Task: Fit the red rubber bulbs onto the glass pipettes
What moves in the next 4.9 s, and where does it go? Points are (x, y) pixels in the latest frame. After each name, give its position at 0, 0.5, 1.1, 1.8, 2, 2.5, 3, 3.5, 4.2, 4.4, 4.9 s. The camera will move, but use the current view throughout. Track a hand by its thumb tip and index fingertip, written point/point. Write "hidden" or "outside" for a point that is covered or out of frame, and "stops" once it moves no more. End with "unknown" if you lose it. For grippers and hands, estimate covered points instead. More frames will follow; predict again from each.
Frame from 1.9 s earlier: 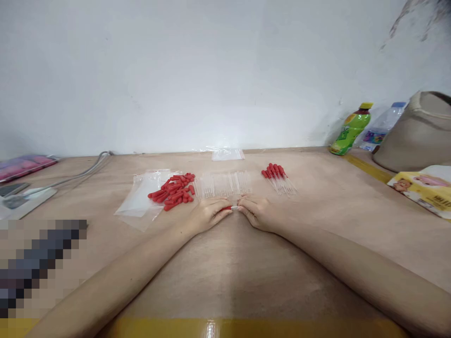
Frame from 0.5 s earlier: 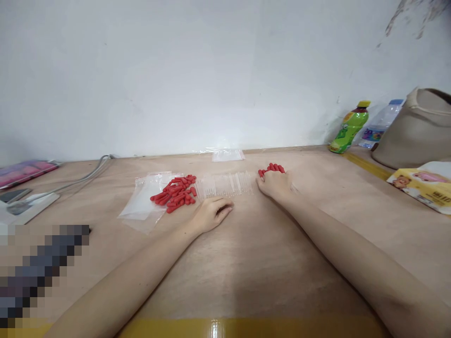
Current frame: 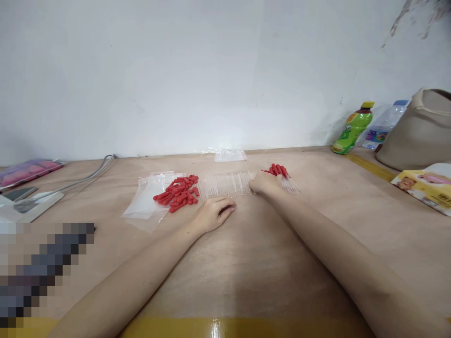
clear glass pipette: hidden (245, 195) (245, 200) (244, 197) (243, 198) (242, 202) (243, 206) (244, 202) (244, 208) stops
red rubber bulb: hidden hidden hidden (227, 200) (229, 199) (231, 202) (234, 206) (235, 203) (235, 208) stops
left hand: (233, 208)/(238, 208) (204, 185)/(202, 186) (198, 189)/(194, 187) (232, 203)/(227, 200) (233, 202)/(231, 197) (235, 205)/(237, 203) (237, 209)/(239, 206) (236, 207)/(239, 201) (238, 212)/(241, 208) stops
right hand: (255, 182)/(257, 185) (253, 198)/(251, 197) (253, 201)/(248, 202) (253, 200)/(248, 199) (252, 201)/(246, 200) (250, 204)/(245, 205) (251, 205)/(248, 207) (254, 203)/(250, 204) (249, 207)/(251, 213) (249, 207)/(250, 213) (246, 207)/(247, 213)

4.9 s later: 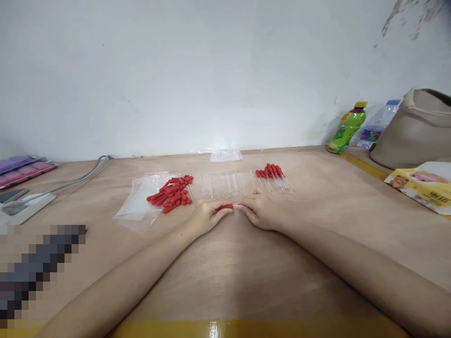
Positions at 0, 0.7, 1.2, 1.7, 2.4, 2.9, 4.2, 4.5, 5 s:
clear glass pipette: (237, 207) (264, 181) (262, 181) hidden hidden hidden hidden hidden hidden
red rubber bulb: (228, 207) (258, 173) (257, 174) (257, 174) (257, 174) (257, 174) hidden hidden hidden
clear glass pipette: hidden hidden hidden hidden (237, 198) (239, 199) (233, 203) (233, 206) (233, 208)
left hand: (231, 210)/(234, 206) (229, 209)/(232, 207) (229, 208)/(231, 208) (229, 208)/(231, 208) (191, 175)/(193, 177) (184, 174)/(187, 177) (221, 206)/(224, 205) (223, 209)/(227, 208) (224, 212)/(229, 212)
right hand: (240, 207)/(241, 213) (264, 173)/(266, 177) (262, 174)/(266, 179) (252, 179)/(255, 180) (249, 199)/(243, 198) (249, 198)/(244, 199) (241, 206)/(235, 204) (240, 207)/(233, 206) (240, 207)/(236, 210)

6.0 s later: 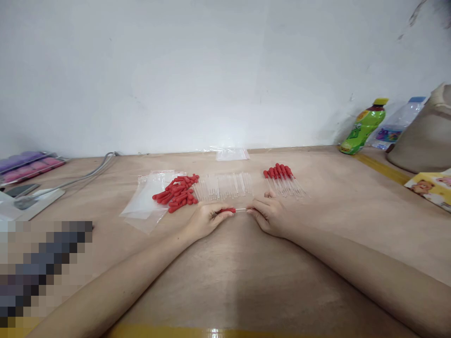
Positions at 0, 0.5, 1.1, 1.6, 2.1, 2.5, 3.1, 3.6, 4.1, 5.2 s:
clear glass pipette: (242, 210) (240, 210) (263, 180) hidden hidden hidden hidden hidden hidden hidden
red rubber bulb: (230, 210) (229, 211) (252, 171) (266, 175) hidden hidden hidden hidden hidden hidden
clear glass pipette: hidden hidden hidden hidden hidden (254, 184) (250, 191) (243, 205) (242, 207) (243, 210)
red rubber bulb: hidden hidden hidden hidden hidden hidden (214, 192) (226, 205) (230, 206) (233, 210)
left hand: (231, 213)/(235, 211) (232, 215)/(236, 211) (230, 210)/(231, 197) (230, 211)/(232, 208) (231, 212)/(232, 208) (202, 193)/(199, 193) (212, 197)/(212, 193) (229, 206)/(232, 206) (232, 208)/(235, 209) (235, 213)/(239, 210)
right hand: (251, 209)/(249, 213) (246, 210)/(245, 215) (266, 182)/(266, 189) (272, 179)/(273, 183) (253, 184)/(257, 187) (257, 182)/(258, 183) (261, 197)/(254, 193) (255, 208)/(252, 210) (252, 210)/(248, 211) (253, 211)/(252, 216)

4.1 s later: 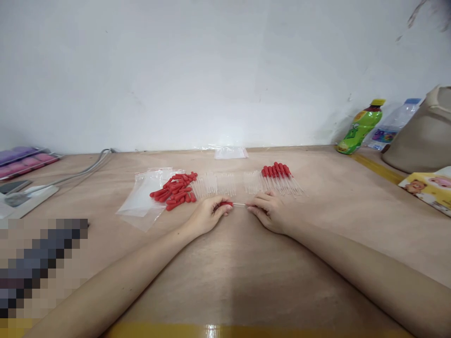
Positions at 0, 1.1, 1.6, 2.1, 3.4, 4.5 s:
clear glass pipette: (240, 205) (241, 208) (240, 209) (265, 180) hidden hidden
red rubber bulb: (228, 204) (231, 208) (230, 209) (257, 171) hidden hidden
left hand: (231, 206)/(233, 207) (233, 211)/(237, 208) (234, 213)/(238, 210) (230, 209)/(233, 196) (226, 205)/(225, 203) (231, 213)/(231, 210)
right hand: (250, 208)/(246, 209) (251, 209)/(250, 214) (245, 210)/(243, 213) (266, 182)/(267, 190) (260, 184)/(262, 187) (256, 199)/(252, 199)

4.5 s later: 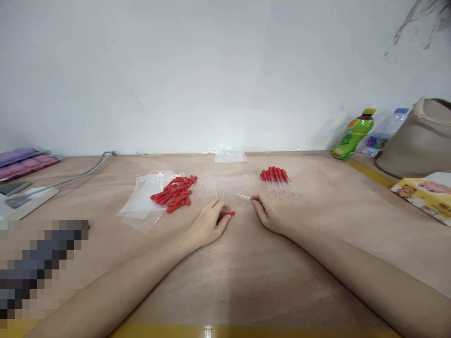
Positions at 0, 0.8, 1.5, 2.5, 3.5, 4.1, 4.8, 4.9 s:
clear glass pipette: (245, 197) (239, 207) (242, 207) (256, 195) hidden hidden hidden hidden
red rubber bulb: (228, 214) (228, 207) (228, 208) (242, 191) hidden hidden hidden hidden
clear glass pipette: hidden hidden hidden hidden hidden (246, 183) (244, 201) (244, 201)
left hand: (231, 215)/(231, 213) (231, 210)/(233, 211) (232, 212)/(235, 207) (231, 213)/(232, 198) (231, 214)/(233, 213) (231, 213)/(230, 208) (181, 186)/(175, 190) (179, 184)/(173, 190)
right hand: (255, 202)/(251, 202) (249, 209)/(244, 210) (251, 209)/(250, 210) (259, 195)/(258, 200) (250, 185)/(256, 189) (252, 188)/(254, 191) (257, 203)/(252, 203) (257, 203)/(251, 203)

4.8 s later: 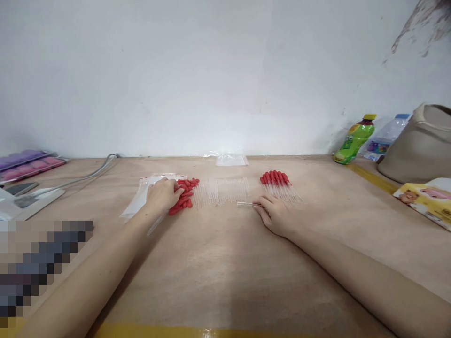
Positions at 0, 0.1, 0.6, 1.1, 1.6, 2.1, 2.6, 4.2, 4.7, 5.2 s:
clear glass pipette: (245, 204) (246, 204) (243, 204) (240, 210) (241, 214) (242, 217) (241, 218) (264, 179) (261, 187) (261, 188)
red rubber bulb: hidden hidden (228, 209) (228, 207) (231, 213) (232, 216) (232, 217) (256, 171) (257, 179) (256, 179)
left hand: (183, 188)/(177, 192) (181, 186)/(175, 192) (228, 211)/(231, 207) (228, 209)/(231, 211) (231, 215)/(234, 216) (233, 217)/(235, 218) (234, 220)/(237, 218) (230, 215)/(229, 203) (230, 215)/(231, 207) (230, 215)/(230, 208)
right hand: (258, 206)/(253, 206) (258, 206)/(253, 206) (256, 208)/(249, 207) (250, 214)/(246, 216) (252, 215)/(245, 217) (250, 216)/(246, 221) (247, 215)/(250, 226) (260, 182)/(264, 191) (259, 181)/(263, 186) (252, 186)/(255, 185)

